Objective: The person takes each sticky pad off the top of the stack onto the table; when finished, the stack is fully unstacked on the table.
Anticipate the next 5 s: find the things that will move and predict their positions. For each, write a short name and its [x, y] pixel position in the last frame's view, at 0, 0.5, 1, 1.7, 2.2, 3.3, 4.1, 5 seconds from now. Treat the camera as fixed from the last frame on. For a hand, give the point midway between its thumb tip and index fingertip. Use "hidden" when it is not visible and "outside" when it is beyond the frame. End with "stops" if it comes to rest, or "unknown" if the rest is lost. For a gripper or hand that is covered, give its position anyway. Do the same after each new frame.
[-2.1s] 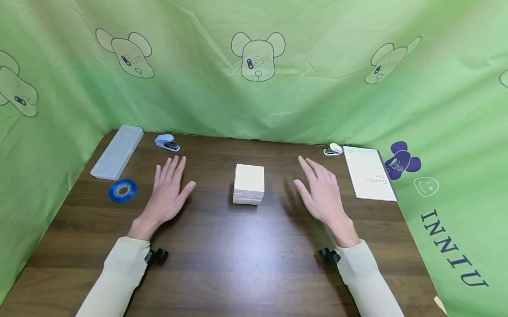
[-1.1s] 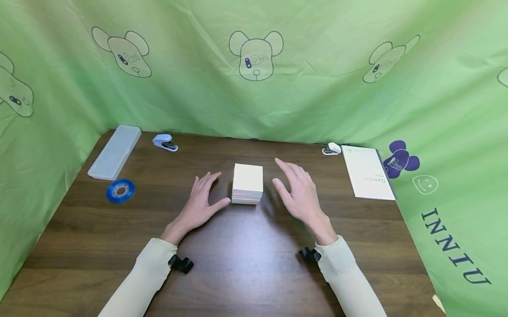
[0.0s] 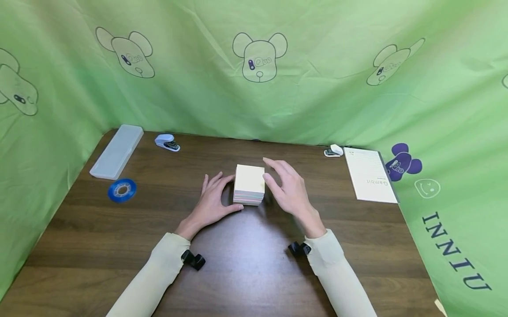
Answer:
pale yellow sticky pad: [250, 179] [250, 179] [250, 179] [250, 179] [251, 179] [257, 173] [276, 164] [279, 172]
right hand: [267, 167] [261, 172] [260, 180] [258, 183] [258, 183] [265, 177] [283, 169] [287, 174]

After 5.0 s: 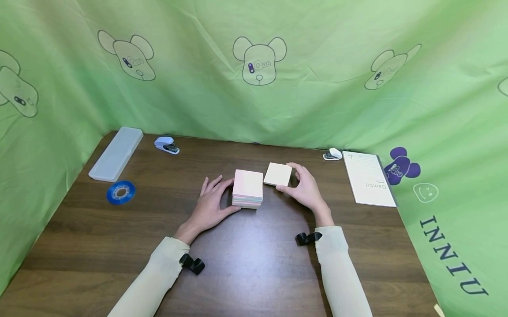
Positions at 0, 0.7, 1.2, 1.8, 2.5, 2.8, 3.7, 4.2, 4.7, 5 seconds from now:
pale yellow sticky pad: [278, 174] [277, 176] [277, 170] [274, 164] stops
right hand: [286, 176] [286, 177] [283, 176] [281, 168] [281, 168] [282, 169] [281, 168] [268, 172] [258, 182] [255, 185]

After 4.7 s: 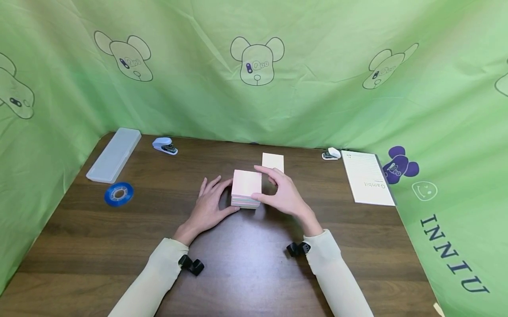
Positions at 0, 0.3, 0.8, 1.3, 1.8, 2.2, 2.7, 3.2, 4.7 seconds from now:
pink sticky pad: [247, 183] [247, 184] [247, 183] [247, 184] [248, 183] [255, 179] [272, 168] [288, 163] [298, 176]
right hand: [257, 182] [253, 185] [252, 187] [252, 187] [253, 187] [260, 181] [277, 172] [294, 166] [305, 178]

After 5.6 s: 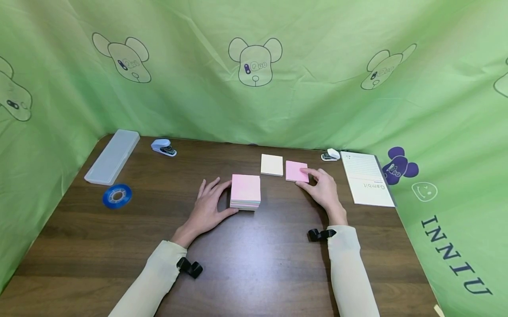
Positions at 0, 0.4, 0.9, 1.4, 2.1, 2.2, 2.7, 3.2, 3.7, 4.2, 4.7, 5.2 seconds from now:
right hand: [304, 177] [302, 172] [302, 172] [304, 170] [299, 165] [296, 164] [285, 169] [275, 175] [263, 183] [254, 188] [251, 190] [251, 191]

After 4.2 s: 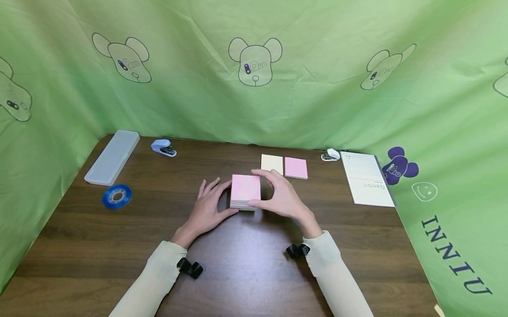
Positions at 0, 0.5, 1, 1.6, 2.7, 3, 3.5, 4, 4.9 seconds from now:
pink sticky pad: [246, 188] [245, 188] [246, 188] [247, 188] [266, 178] [278, 174] [292, 170] [310, 169] [324, 175]
right hand: [254, 188] [251, 190] [251, 191] [252, 191] [270, 181] [283, 176] [297, 173] [315, 173] [330, 177]

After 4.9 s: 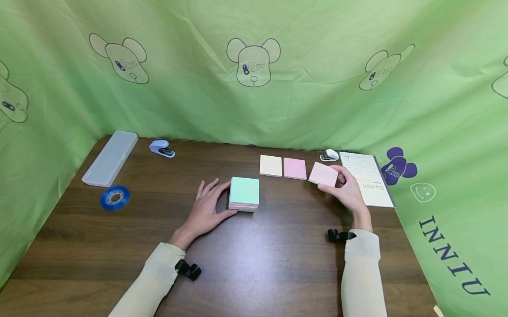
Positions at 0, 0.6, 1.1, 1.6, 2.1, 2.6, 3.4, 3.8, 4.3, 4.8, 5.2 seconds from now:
right hand: [329, 178] [329, 183] [328, 183] [327, 180] [326, 176] [326, 176] [325, 171] [321, 167] [313, 164] [297, 167] [285, 171]

